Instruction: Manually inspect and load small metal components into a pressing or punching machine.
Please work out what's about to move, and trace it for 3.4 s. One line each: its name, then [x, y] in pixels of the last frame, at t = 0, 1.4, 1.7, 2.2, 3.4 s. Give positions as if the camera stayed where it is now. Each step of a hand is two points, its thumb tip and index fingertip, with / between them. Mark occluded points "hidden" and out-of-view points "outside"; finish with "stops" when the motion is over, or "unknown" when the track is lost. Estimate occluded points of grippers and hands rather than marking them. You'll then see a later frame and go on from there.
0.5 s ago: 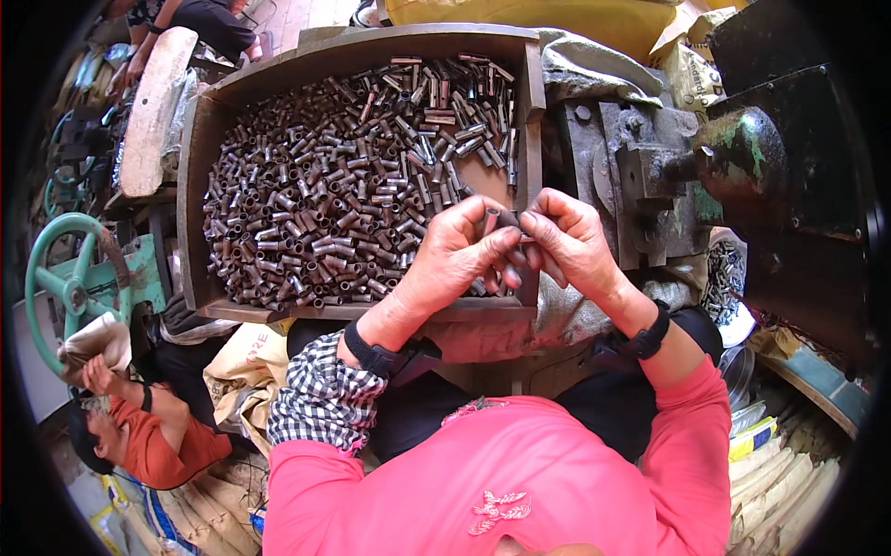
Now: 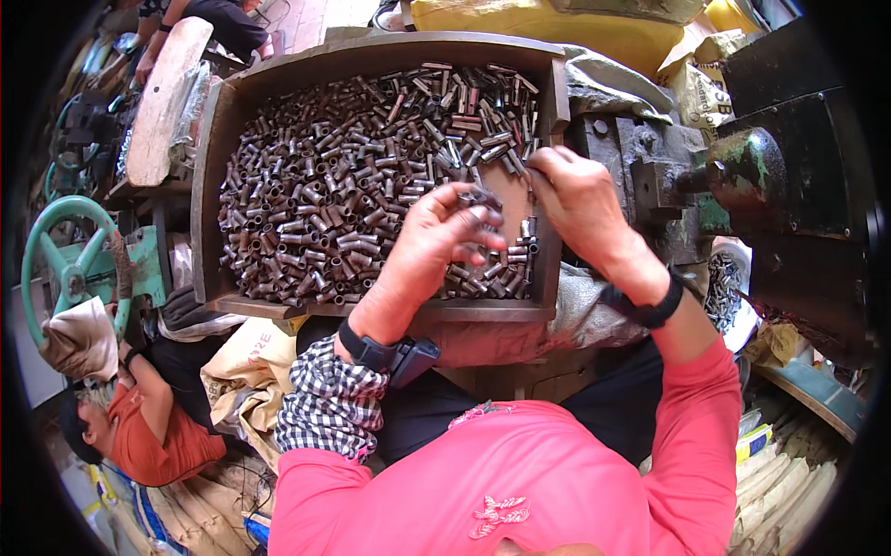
handful of dark metal tubes: [480, 203] hidden [486, 219] [479, 220] [492, 241]
shiny metal pin: hidden [536, 224] [536, 229] [527, 226] [528, 255]
left hand: [479, 209]/[485, 195] [498, 241]/[491, 224] [511, 228]/[510, 226] [510, 231]/[511, 221] [520, 254]/[521, 250]
right hand: [537, 175]/[537, 173] [542, 235]/[546, 224] [547, 236]/[546, 230] [547, 233]/[545, 226] [537, 264]/[539, 254]

